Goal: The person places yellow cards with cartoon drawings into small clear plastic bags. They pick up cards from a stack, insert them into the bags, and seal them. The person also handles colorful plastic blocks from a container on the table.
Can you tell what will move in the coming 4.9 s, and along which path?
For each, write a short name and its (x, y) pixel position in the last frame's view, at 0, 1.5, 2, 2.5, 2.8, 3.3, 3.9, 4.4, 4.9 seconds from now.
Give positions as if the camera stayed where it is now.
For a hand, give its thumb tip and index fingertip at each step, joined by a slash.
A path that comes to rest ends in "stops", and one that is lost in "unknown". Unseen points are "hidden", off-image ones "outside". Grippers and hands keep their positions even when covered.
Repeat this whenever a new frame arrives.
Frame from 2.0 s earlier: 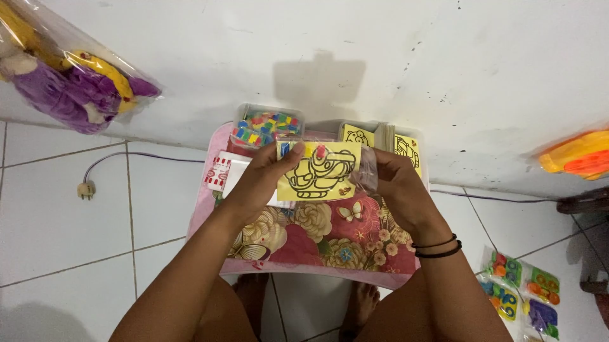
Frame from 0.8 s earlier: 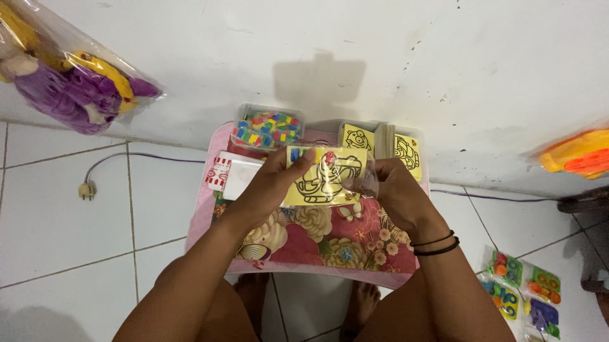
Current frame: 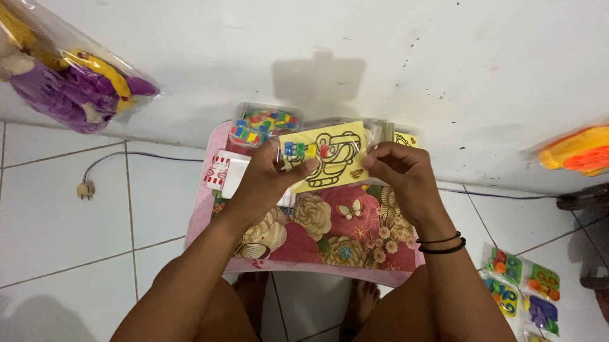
clear bag with yellow car card and colorful pieces: (324, 157) (343, 159) (332, 178) (339, 188) (332, 184) (330, 166) (333, 182) stops
left hand: (316, 165)/(307, 142) (324, 167)/(319, 136) (310, 163)/(315, 154) (313, 162)/(310, 140) (305, 151)/(296, 148) (308, 157)/(314, 144) (309, 156)/(314, 144) (312, 163)/(313, 134) (319, 164)/(326, 144)
right hand: (360, 161)/(365, 164) (377, 150)/(379, 154) (357, 159)/(353, 162) (366, 150)/(358, 156) (362, 159)/(380, 135) (352, 163)/(353, 149) (359, 159)/(364, 131) (352, 172)/(356, 135) (356, 186)/(357, 146)

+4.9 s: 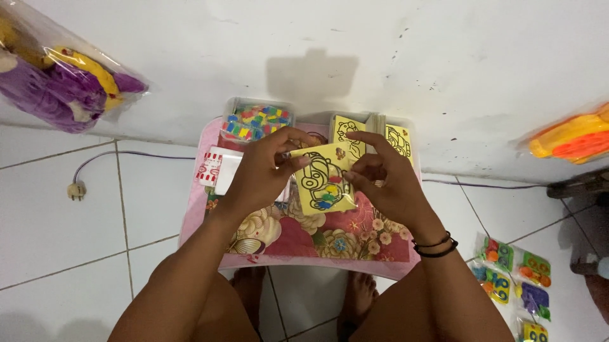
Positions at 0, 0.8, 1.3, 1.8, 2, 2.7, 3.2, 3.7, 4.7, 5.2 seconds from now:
clear bag with yellow car card and colorful pieces: (323, 178) (363, 188) (426, 174) (485, 179) (481, 185) (408, 198) (406, 194) (407, 189) (408, 194) (416, 192)
left hand: (309, 156)/(316, 136) (343, 177)/(348, 156) (361, 185)/(372, 173) (397, 195)/(403, 184) (399, 201)/(413, 190) (400, 203)/(402, 201) (396, 198)/(398, 196) (391, 199)/(396, 196) (390, 200)/(393, 202) (389, 196)/(384, 202)
right hand: (348, 177)/(347, 137) (388, 186)/(388, 143) (455, 178)/(461, 144) (510, 184)/(523, 158) (503, 189)/(513, 171) (423, 200)/(421, 197) (418, 192)/(421, 193) (400, 200)/(401, 189) (419, 207)/(414, 202) (424, 202)/(421, 197)

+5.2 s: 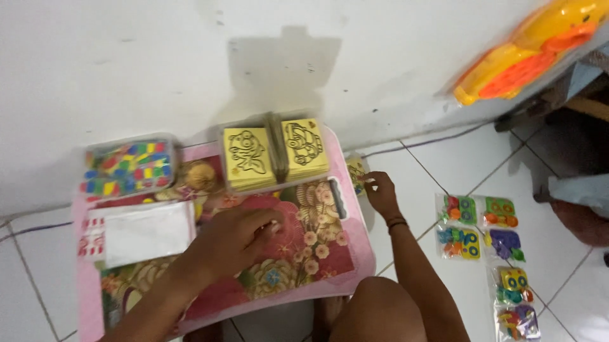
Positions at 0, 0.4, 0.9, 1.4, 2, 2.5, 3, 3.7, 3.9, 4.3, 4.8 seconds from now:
left hand: (275, 227)/(281, 229) (235, 238)/(250, 216) (161, 260)/(185, 238) (172, 271)/(187, 248) (150, 257)/(165, 243) (144, 258)/(160, 245) (148, 253)/(162, 243) (152, 256)/(166, 245) (150, 257)/(165, 245) (147, 262)/(163, 249) (156, 256)/(170, 243)
right hand: (366, 182)/(361, 178) (360, 188)/(355, 184) (246, 237)/(242, 216) (240, 232)/(238, 217) (201, 219)/(210, 215) (194, 224)/(201, 220) (198, 219)/(202, 216) (195, 217)/(197, 215) (198, 212)/(194, 212) (192, 217)/(194, 211) (214, 213)/(209, 208)

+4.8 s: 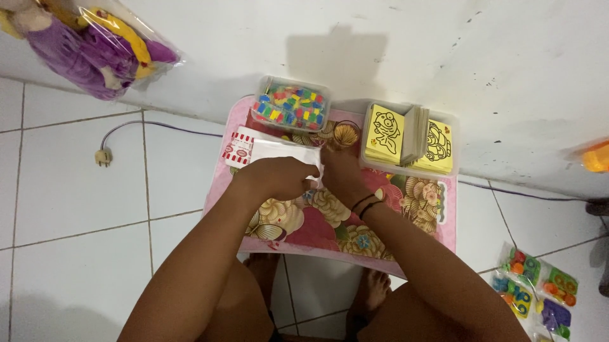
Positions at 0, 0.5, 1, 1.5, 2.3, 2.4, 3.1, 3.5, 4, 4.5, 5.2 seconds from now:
small clear plastic bag: hidden (278, 163) (276, 163) (312, 158) (362, 161) (366, 158) (365, 159) (381, 159) (402, 189) (375, 176) (354, 174)
left hand: (312, 183)/(315, 178) (309, 185)/(313, 180) (312, 183)/(313, 180) (314, 174)/(314, 156) (346, 172)/(349, 161) (356, 174)/(355, 163) (356, 170)/(351, 155) (369, 168)/(368, 158) (371, 157)/(382, 141) (361, 175)/(350, 173) (352, 166)/(341, 171)
right hand: (328, 172)/(326, 166) (311, 176)/(305, 164) (312, 169)/(311, 165) (328, 160)/(317, 133) (381, 165)/(392, 105) (388, 160)/(398, 103) (377, 163)/(381, 150) (387, 156)/(387, 154) (414, 167)/(403, 181) (427, 155)/(399, 171) (419, 138)/(408, 143)

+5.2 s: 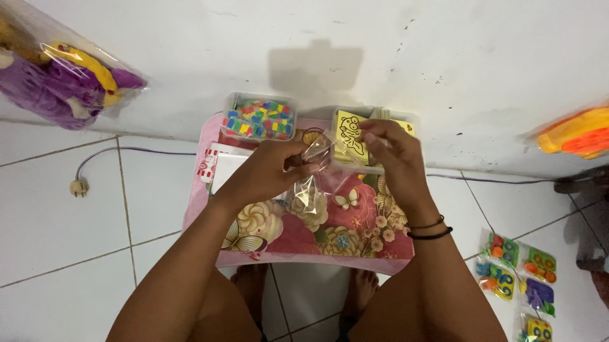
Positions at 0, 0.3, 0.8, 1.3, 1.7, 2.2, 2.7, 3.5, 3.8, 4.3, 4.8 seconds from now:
yellow fish drawing card: (351, 135) (351, 135) (351, 135) (354, 130) (370, 118) (373, 127) (360, 132) (361, 142) (361, 141) (345, 153) (335, 155)
left hand: (312, 168)/(304, 174) (310, 168)/(302, 174) (307, 166)/(302, 173) (308, 164)/(302, 170) (305, 162)/(295, 172) (308, 165)/(291, 176) (305, 165)/(290, 178) (308, 161)/(297, 175) (307, 160)/(298, 172) (310, 166)/(306, 175) (322, 169)/(325, 162)
right hand: (369, 136)/(361, 142) (361, 151)/(356, 145) (342, 164)/(336, 142) (355, 149)/(340, 138) (386, 120)/(374, 119) (401, 133)/(414, 118) (384, 140)/(396, 111) (387, 143)/(388, 117) (387, 142)/(389, 117) (369, 149)/(371, 125) (360, 150)/(367, 131)

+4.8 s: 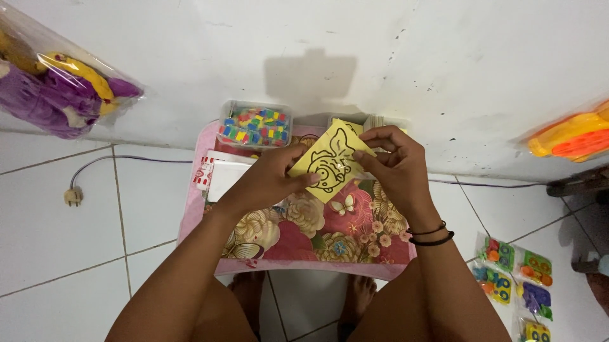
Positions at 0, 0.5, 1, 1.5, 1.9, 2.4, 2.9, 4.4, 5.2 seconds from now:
yellow fish drawing card: (332, 161) (319, 176) (307, 186) (312, 187) (322, 170) (326, 174) (317, 181) (251, 147) (242, 155)
small clear plastic bag: (319, 177) (316, 178) (307, 184) (312, 184) (323, 169) (326, 172) (320, 175) (255, 129) (249, 137)
left hand: (319, 175)/(322, 168) (323, 168)/(330, 153) (316, 166)/(318, 155) (317, 165)/(315, 155) (303, 156)/(310, 152) (302, 159)/(311, 158) (307, 164)/(313, 153) (230, 134)/(228, 132) (226, 144)/(231, 137)
right hand: (357, 156)/(363, 137) (350, 160)/(345, 153) (332, 177)/(332, 159) (342, 172)/(335, 158) (359, 153)/(354, 143) (360, 150)/(354, 145) (347, 167)/(342, 155) (307, 180)/(300, 168) (281, 168)/(287, 154)

